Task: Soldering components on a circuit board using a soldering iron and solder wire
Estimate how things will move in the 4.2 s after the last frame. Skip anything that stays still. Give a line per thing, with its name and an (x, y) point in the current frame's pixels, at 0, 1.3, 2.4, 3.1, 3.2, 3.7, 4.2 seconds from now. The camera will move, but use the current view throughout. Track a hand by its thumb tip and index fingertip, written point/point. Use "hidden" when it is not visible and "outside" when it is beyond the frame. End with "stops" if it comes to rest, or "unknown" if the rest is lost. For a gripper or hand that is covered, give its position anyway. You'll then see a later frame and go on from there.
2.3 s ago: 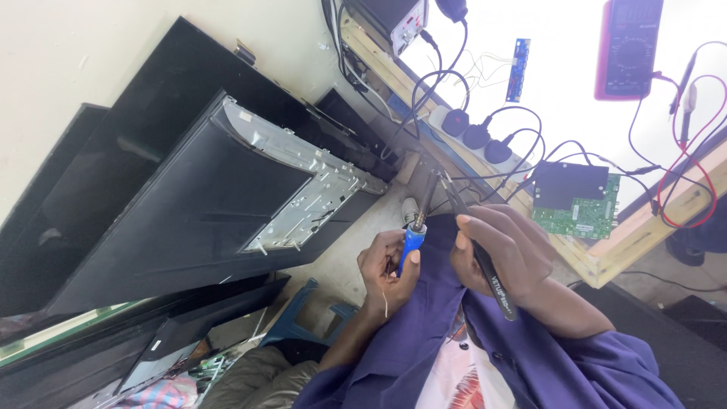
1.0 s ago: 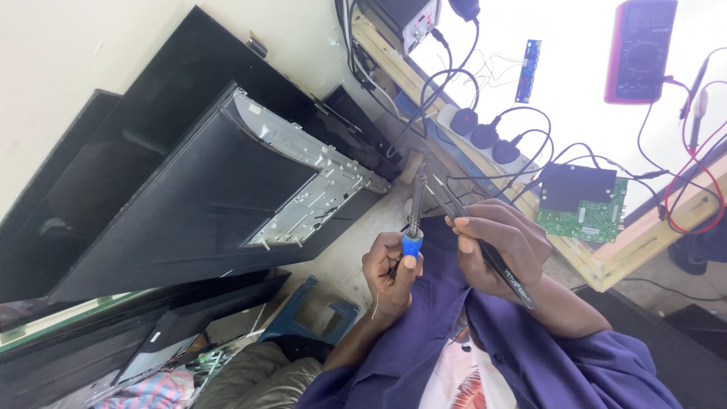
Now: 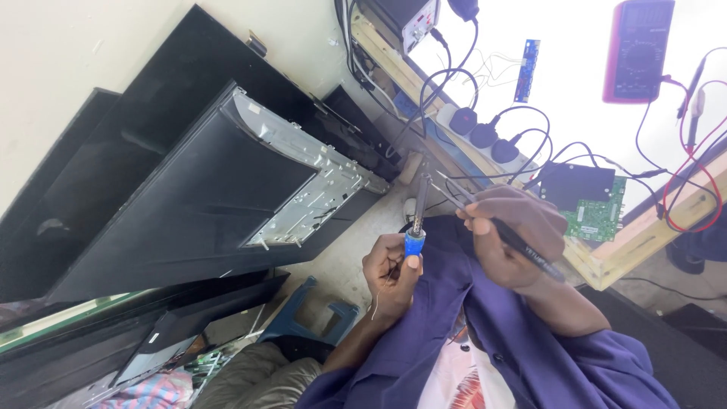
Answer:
blue-handled soldering iron: (416, 233) (415, 242) (405, 238) (409, 242) (408, 242) stops
black metal tweezers: (498, 227) (507, 228) (508, 202) (494, 208) (492, 186) (509, 193) (500, 218)
strand of solder wire: (375, 306) (373, 309) (368, 305) (369, 308) (379, 304) (423, 283) (424, 287)
left hand: (416, 252)/(418, 245) (410, 262)/(426, 255) (397, 260)/(418, 252) (399, 263)/(421, 258) (398, 263)/(420, 259) (386, 262)/(414, 262) (387, 258)/(417, 262)
right hand: (474, 217)/(465, 210) (489, 223)/(481, 214) (490, 191)/(479, 188) (479, 202)/(468, 198) (480, 183)/(468, 182) (493, 178)/(483, 176) (484, 214)/(475, 208)

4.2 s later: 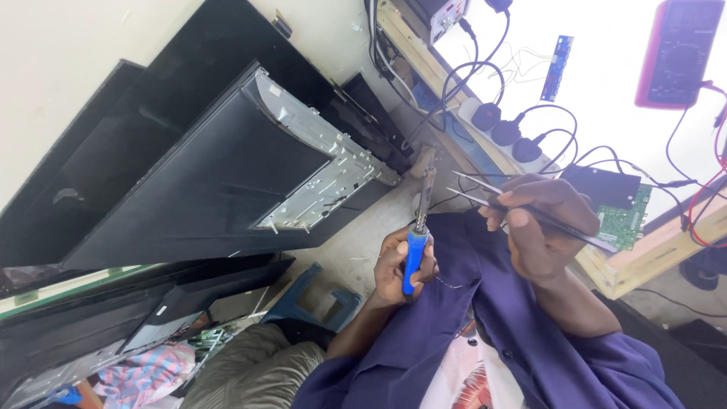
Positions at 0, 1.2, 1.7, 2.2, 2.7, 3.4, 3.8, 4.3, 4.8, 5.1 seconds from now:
blue-handled soldering iron: (419, 232) (406, 104) (603, 268) (667, 283) (503, 150) (535, 153) (559, 151) (609, 159) (669, 177) (676, 181)
black metal tweezers: (528, 214) (609, 209) (637, 200) (661, 193) (680, 188) (664, 100) (642, 86) stops
strand of solder wire: (438, 279) hidden hidden hidden hidden hidden hidden (573, 185) (600, 193) (618, 197)
left hand: (403, 248)/(432, 254) (408, 121)/(403, 121) (588, 277)/(584, 275) (641, 286)/(637, 283) (503, 170)/(503, 162) (531, 172)/(532, 168) (557, 171)/(554, 165) (616, 175)/(608, 163) (603, 186)/(600, 184) (627, 191)/(625, 183)
right hand: (512, 208)/(502, 201) (590, 192)/(585, 188) unknown

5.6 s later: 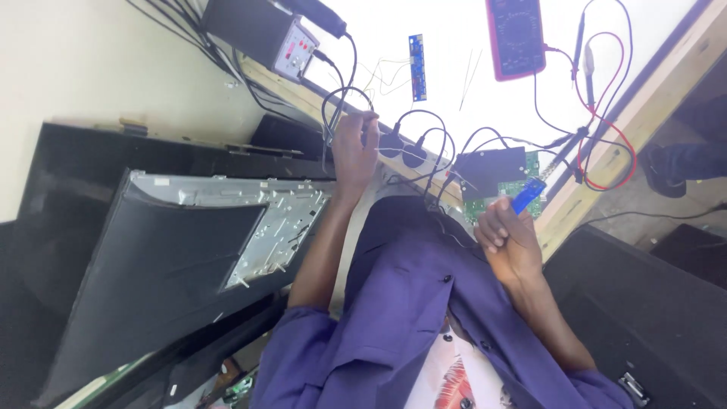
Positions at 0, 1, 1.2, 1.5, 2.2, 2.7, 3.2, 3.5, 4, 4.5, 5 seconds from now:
blue-handled soldering iron: (537, 185) (493, 136) (480, 126) (476, 122) (475, 123) (477, 135) (494, 139) (490, 167) (454, 223) (444, 227) (451, 231)
strand of solder wire: (411, 156) (455, 91) (449, 97) (440, 108) (419, 131) (414, 137) (398, 138) (377, 134) (343, 144) (330, 148) (324, 150)
narrow blue circuit board with wires: (417, 68) (412, 82) (426, 101) (427, 107) (430, 100) (433, 98) (432, 94) (431, 92) (425, 77) (410, 79) (404, 79)
left hand: (372, 120)/(377, 116) (407, 82)/(411, 82) (416, 92)/(420, 90) (422, 103)/(425, 101) (418, 129)/(430, 131) (423, 142)/(425, 144) (410, 140)/(411, 146) (392, 143)/(394, 148) (379, 165)/(385, 163) (372, 171)/(379, 168) (366, 174)/(375, 173)
right hand: (501, 200)/(497, 213) (467, 146)/(455, 153) (453, 136)/(441, 143) (446, 136)/(438, 142) (442, 140)/(434, 145) (437, 149)/(433, 153) (462, 149)/(444, 142) (484, 182)/(463, 165) (461, 235)/(443, 221) (455, 237)/(436, 231) (459, 239)/(432, 239)

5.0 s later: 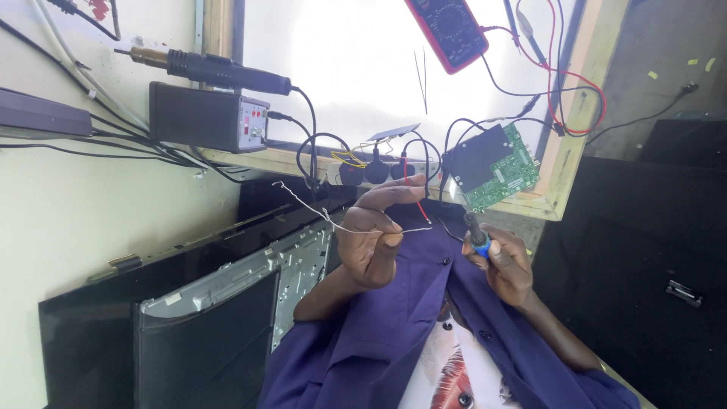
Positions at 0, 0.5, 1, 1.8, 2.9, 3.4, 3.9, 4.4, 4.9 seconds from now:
narrow blue circuit board with wires: (391, 134) (396, 136) (394, 148) (395, 160) (391, 152) stops
right hand: (490, 244)/(463, 252) (491, 244)/(461, 249) (491, 243)/(461, 245) (482, 248)/(461, 247) (476, 243)/(458, 236) (477, 242)/(461, 236) (476, 242)/(458, 237) stops

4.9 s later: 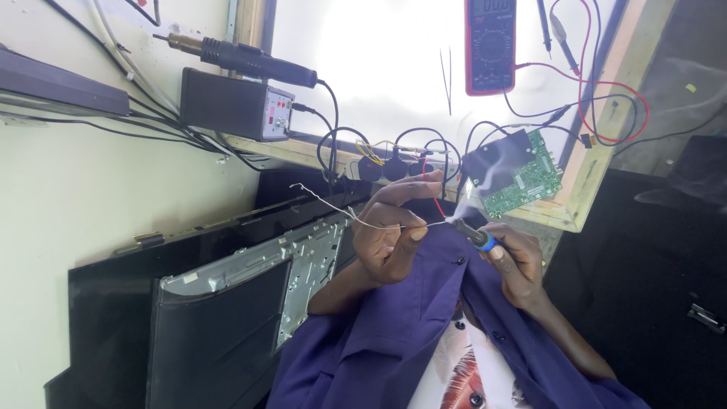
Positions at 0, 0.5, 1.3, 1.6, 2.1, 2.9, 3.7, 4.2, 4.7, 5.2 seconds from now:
blue-handled soldering iron: (482, 240) (482, 239) (481, 239) (480, 240) (480, 240) (482, 242) (507, 214) (490, 128) (441, 102) (428, 107)
strand of solder wire: (362, 223) (361, 223) (363, 224) (364, 224) (361, 224) (363, 225) (351, 214) (368, 184) (360, 170) (339, 173)
narrow blue circuit board with wires: (412, 151) (412, 151) (411, 152) (412, 152) (410, 152) (411, 154) (420, 154) (432, 157) (420, 137) (408, 140)
left hand: (422, 231)/(422, 224) (420, 231)/(421, 224) (418, 235)/(418, 226) (417, 235)/(419, 226) (419, 235)/(419, 225) (418, 233)/(419, 225) (402, 222)/(405, 215) (404, 199)/(409, 200) (387, 188)/(390, 185) (365, 187)/(368, 187)
right hand: (492, 247)/(473, 243) (492, 246)/(473, 241) (494, 245)/(475, 237) (492, 248)/(473, 244) (490, 248)/(471, 245) (493, 250)/(473, 244) (517, 223)/(491, 215) (455, 153)/(459, 149) (414, 141)/(410, 129) (405, 143)/(405, 139)

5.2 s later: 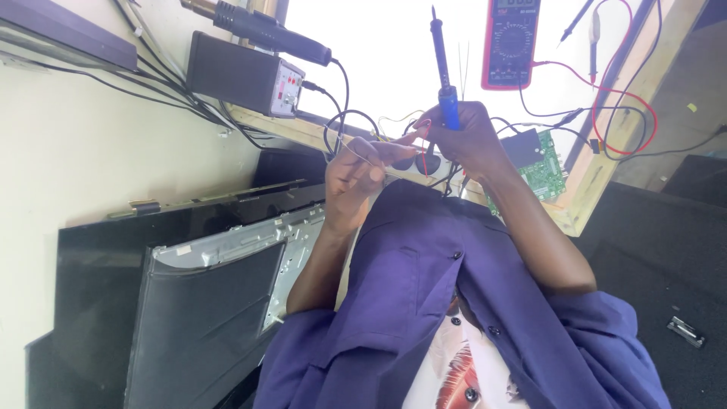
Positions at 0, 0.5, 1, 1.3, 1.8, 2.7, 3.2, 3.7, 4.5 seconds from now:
blue-handled soldering iron: (448, 94) (417, 66) (379, 53) (383, 51) (434, 80) (488, 150) (499, 175) (484, 225) (476, 224)
strand of solder wire: (354, 152) (322, 157) (333, 156) (339, 159) (347, 167) (384, 177) (373, 179) stops
narrow blue circuit board with wires: (432, 123) (415, 129) (411, 129) (407, 130) (400, 131) (419, 123) stops
left hand: (381, 169)/(382, 170) (349, 164)/(349, 167) (365, 173)/(370, 171) (370, 176)/(370, 180) (375, 175)/(380, 178) (439, 182)/(439, 182) (428, 185)/(428, 187) stops
right hand: (420, 130)/(420, 126) (395, 101)/(398, 102) (372, 88)/(372, 88) (376, 84)/(376, 84) (421, 114)/(411, 110) (447, 180)/(445, 178) (465, 194)/(451, 189) (478, 233)/(466, 221) (468, 233)/(459, 222)

